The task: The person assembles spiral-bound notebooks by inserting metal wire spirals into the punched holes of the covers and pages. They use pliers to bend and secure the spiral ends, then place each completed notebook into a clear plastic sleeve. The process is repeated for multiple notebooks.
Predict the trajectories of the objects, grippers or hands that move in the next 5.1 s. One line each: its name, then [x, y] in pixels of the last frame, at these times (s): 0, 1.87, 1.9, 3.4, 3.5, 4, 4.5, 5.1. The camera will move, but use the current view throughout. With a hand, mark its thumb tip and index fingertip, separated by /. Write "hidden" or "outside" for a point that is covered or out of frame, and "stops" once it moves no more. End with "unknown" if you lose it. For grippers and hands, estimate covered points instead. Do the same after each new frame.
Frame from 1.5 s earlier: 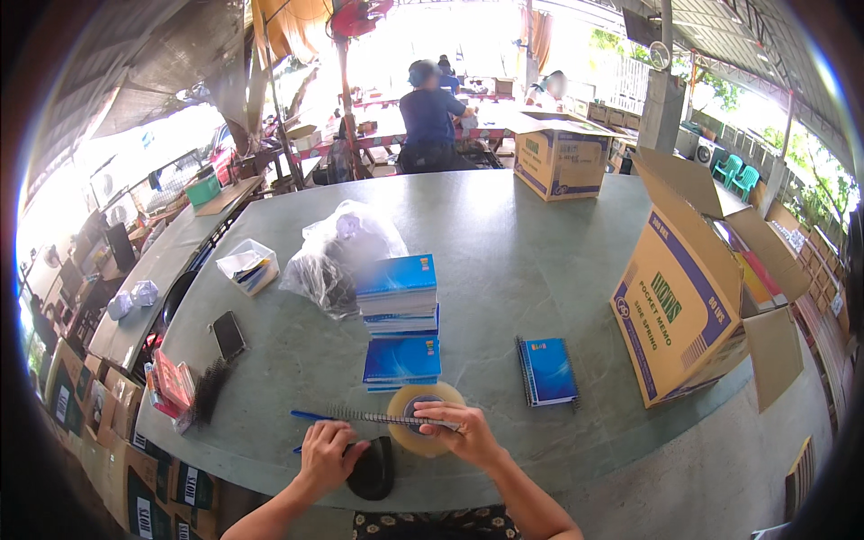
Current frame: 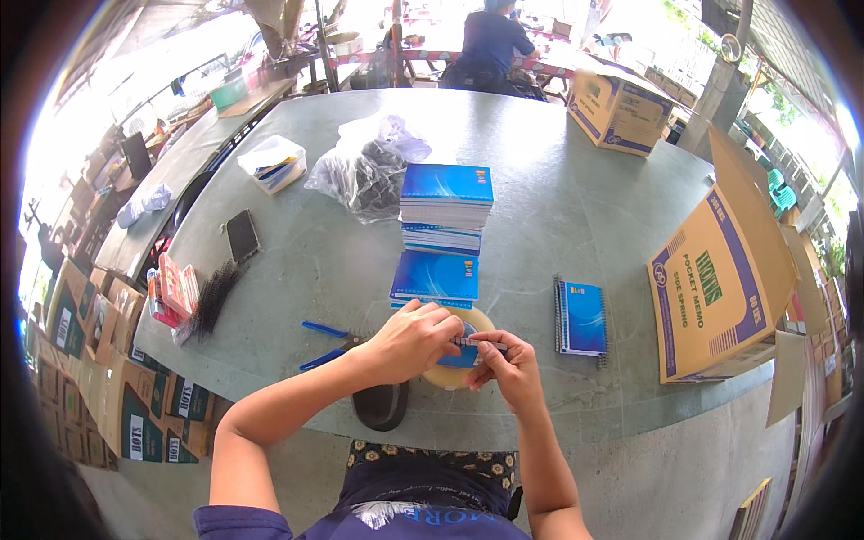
blue pocket notebook: [456, 348] [459, 353] [461, 354] [461, 348] [464, 347] [465, 350] [447, 347] [436, 344]
black wire spiral: [456, 340] [458, 348] [459, 348] [458, 337] [459, 337] [463, 340] [437, 334] [431, 335]
left hand: [456, 351]/[455, 336] [451, 355]/[452, 332] [450, 356]/[451, 332] [457, 349]/[455, 326] [465, 345]/[461, 322] [471, 353]/[473, 326] [491, 360]/[495, 346] [490, 363]/[497, 350]
right hand: [481, 344]/[472, 341] [471, 350]/[474, 336] [471, 351]/[473, 336] [475, 345]/[471, 336] [476, 347]/[473, 335] [487, 352]/[487, 343] [490, 356]/[489, 349] [488, 357]/[488, 352]

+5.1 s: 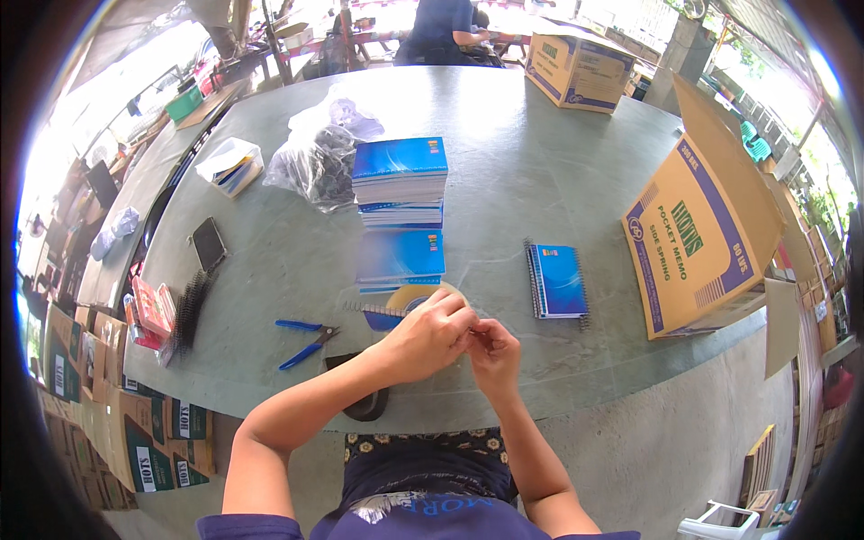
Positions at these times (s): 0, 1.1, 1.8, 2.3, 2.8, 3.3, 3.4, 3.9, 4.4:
blue pocket notebook: [408, 325] [559, 279] stops
blue pocket notebook: [401, 254] [401, 254] [438, 329] [438, 316] stops
bunch of black wire spirals: [189, 310] [189, 310] [189, 310] [189, 310] [242, 288] [216, 324] [233, 295] stops
black wire spiral: [402, 316] [538, 280] stops
black wire spiral: hidden hidden hidden hidden hidden [243, 282] [225, 279] [348, 314] [355, 318]
left hand: [466, 338]/[472, 324] [369, 289]/[374, 275] [411, 326]/[420, 312] [204, 317]/[182, 311] [240, 301]/[225, 301] [241, 280]/[239, 262] [244, 263]/[239, 238] [369, 311]/[376, 305] [388, 318]/[384, 306]
right hand: [464, 332]/[464, 327] [558, 317]/[555, 308] [431, 319]/[428, 292] [424, 316]/[425, 302] [433, 313]/[433, 300] [417, 306]/[417, 297] [416, 307]/[418, 299] [402, 312]/[413, 304] [399, 314]/[409, 306]

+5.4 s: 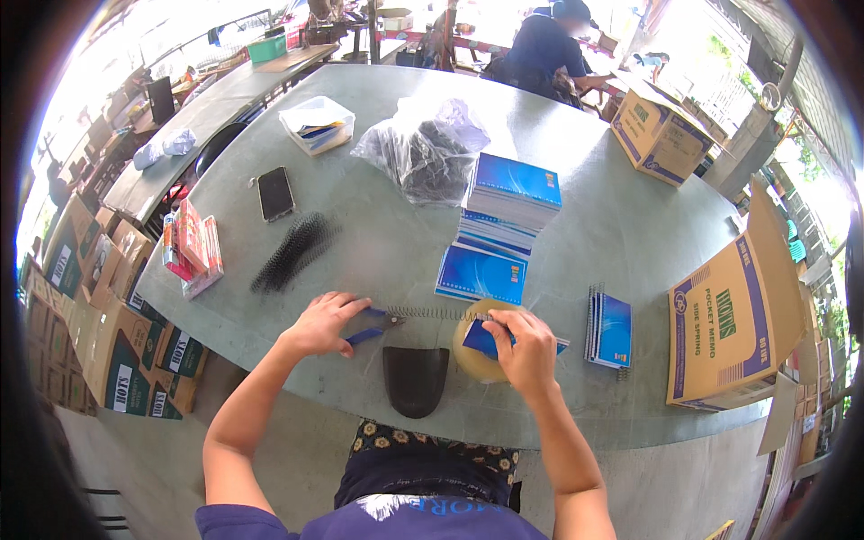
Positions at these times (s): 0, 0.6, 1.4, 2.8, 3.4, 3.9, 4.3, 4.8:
black rubber pad: [414, 379] [414, 379] [453, 371] [507, 371] [437, 394] stops
black wire spiral: [435, 313] [447, 295] [454, 304] [462, 320] [491, 338] [488, 337] [494, 338] [501, 333]
left hand: [350, 353]/[369, 300] [364, 348]/[346, 314] [437, 361]/[471, 338] [486, 372]/[510, 348] [504, 357]/[508, 336] [513, 355]/[514, 340] [514, 349]/[513, 330] [516, 342]/[514, 329]
right hand: [489, 321]/[495, 313] [518, 345]/[539, 316] [512, 347]/[517, 331] [510, 358]/[509, 338] [534, 356]/[545, 340] [540, 345]/[533, 340] [526, 348]/[527, 338] [527, 347]/[531, 339]

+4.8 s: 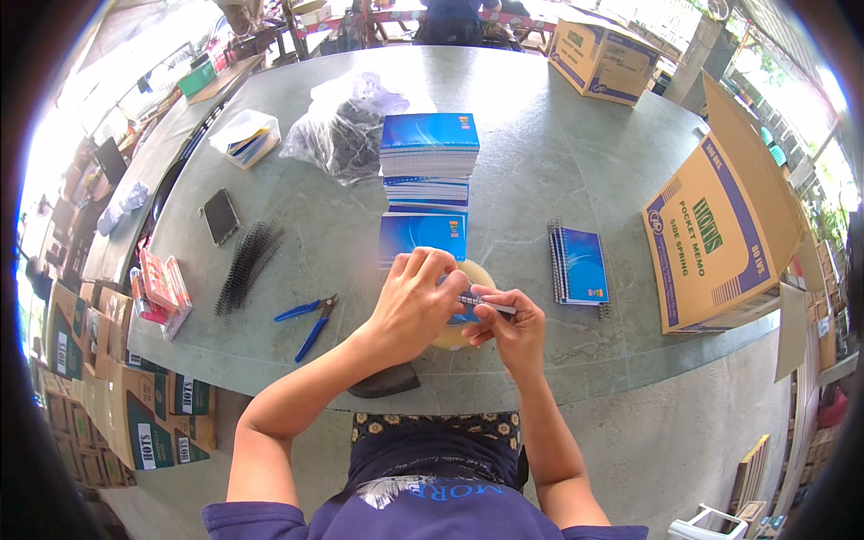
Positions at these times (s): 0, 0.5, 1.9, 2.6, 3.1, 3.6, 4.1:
blue pocket notebook: [467, 308] [467, 312] [464, 304] [467, 303] [591, 246] [581, 266] [584, 268]
black wire spiral: [445, 297] [453, 301] [470, 294] [475, 298] [627, 250] [603, 264] [600, 272]
left hand: [463, 303]/[456, 290] [459, 308]/[459, 280] [491, 318]/[495, 288] [496, 309]/[498, 287] [490, 313]/[502, 258] [387, 259]/[388, 251] [385, 267]/[390, 249]
right hand: [480, 305]/[483, 297] [480, 309]/[486, 290] [495, 316]/[493, 309] [498, 317]/[497, 307] [608, 237]/[601, 233] [602, 273]/[612, 262] [551, 258]/[562, 232]

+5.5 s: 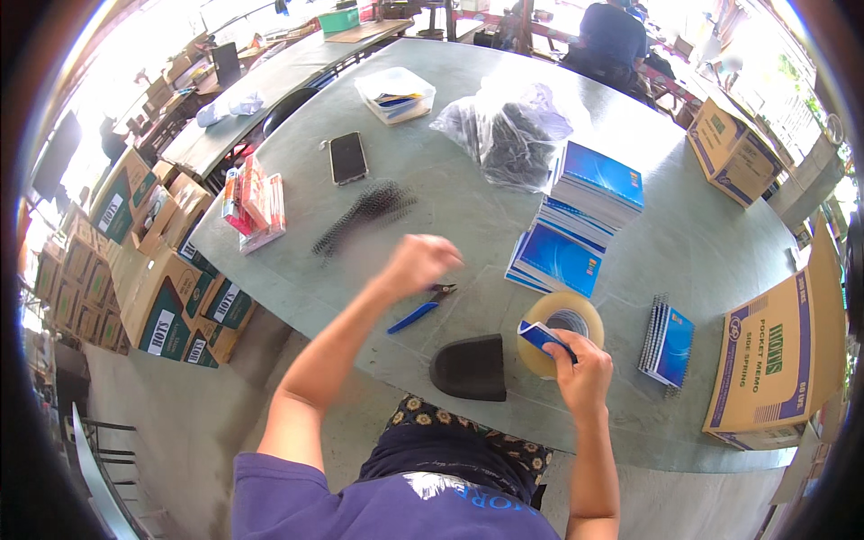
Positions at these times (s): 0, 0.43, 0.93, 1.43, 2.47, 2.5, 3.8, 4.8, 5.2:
blue pocket notebook: [553, 344] [569, 331] [566, 331] [573, 331] [574, 337] [576, 336] [570, 345] [567, 348] [575, 346]
black rubber pad: [468, 367] [468, 367] [468, 367] [468, 367] [468, 367] [468, 367] [549, 314] [476, 360] [468, 351]
black wire spiral: hidden [377, 218] [482, 295] [496, 300] [502, 291] [501, 294] [538, 320] [544, 339] [564, 338]
left hand: [453, 265]/[455, 258] [389, 239]/[385, 223] [500, 282]/[515, 286] [527, 313]/[525, 307] [525, 337]/[527, 316] [522, 348]/[525, 325] [546, 316]/[572, 289] [504, 343]/[516, 326] [564, 351]/[570, 325]
right hand: [551, 343]/[556, 332] [570, 325]/[576, 317] [562, 323]/[562, 315] [560, 321]/[559, 305] [551, 319]/[558, 307] [550, 318]/[559, 304] [568, 355]/[572, 335] [570, 357]/[574, 336] [585, 355]/[589, 335]

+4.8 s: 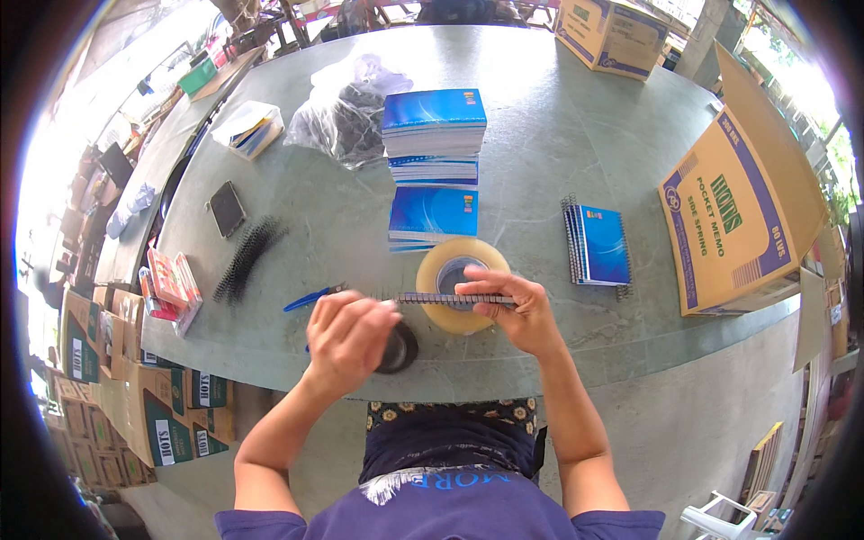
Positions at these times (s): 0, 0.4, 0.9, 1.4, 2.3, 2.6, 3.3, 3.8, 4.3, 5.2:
blue pocket notebook: [462, 300] [471, 294] [477, 299] [458, 299] [600, 241] [601, 239] [592, 242] stops
blue pocket notebook: [433, 212] [433, 212] [433, 212] [433, 212] [433, 212] [435, 212] [469, 277] [467, 271] [469, 273] [463, 281]
black wire spiral: [443, 298] [464, 288] [474, 291] [456, 292] [577, 241] [580, 237] [574, 242] stops
black wire spiral: hidden hidden hidden hidden hidden hidden [227, 284] [235, 254] [386, 279] [380, 282]
left hand: [394, 321]/[391, 302] [463, 303]/[455, 275] [493, 303]/[492, 280] [503, 315]/[515, 297] [397, 251]/[399, 232] [402, 241]/[409, 222] [240, 289]/[233, 294] [247, 247]/[240, 242] [417, 279]/[415, 258] [413, 293]/[402, 283]
right hand: [471, 307]/[466, 284] [488, 298]/[483, 276] [500, 307]/[500, 295] [502, 310]/[502, 297] [594, 279]/[598, 261] [597, 277]/[601, 262] [475, 267]/[470, 252] [460, 265]/[462, 251] [457, 263]/[451, 255] [449, 285]/[429, 270]

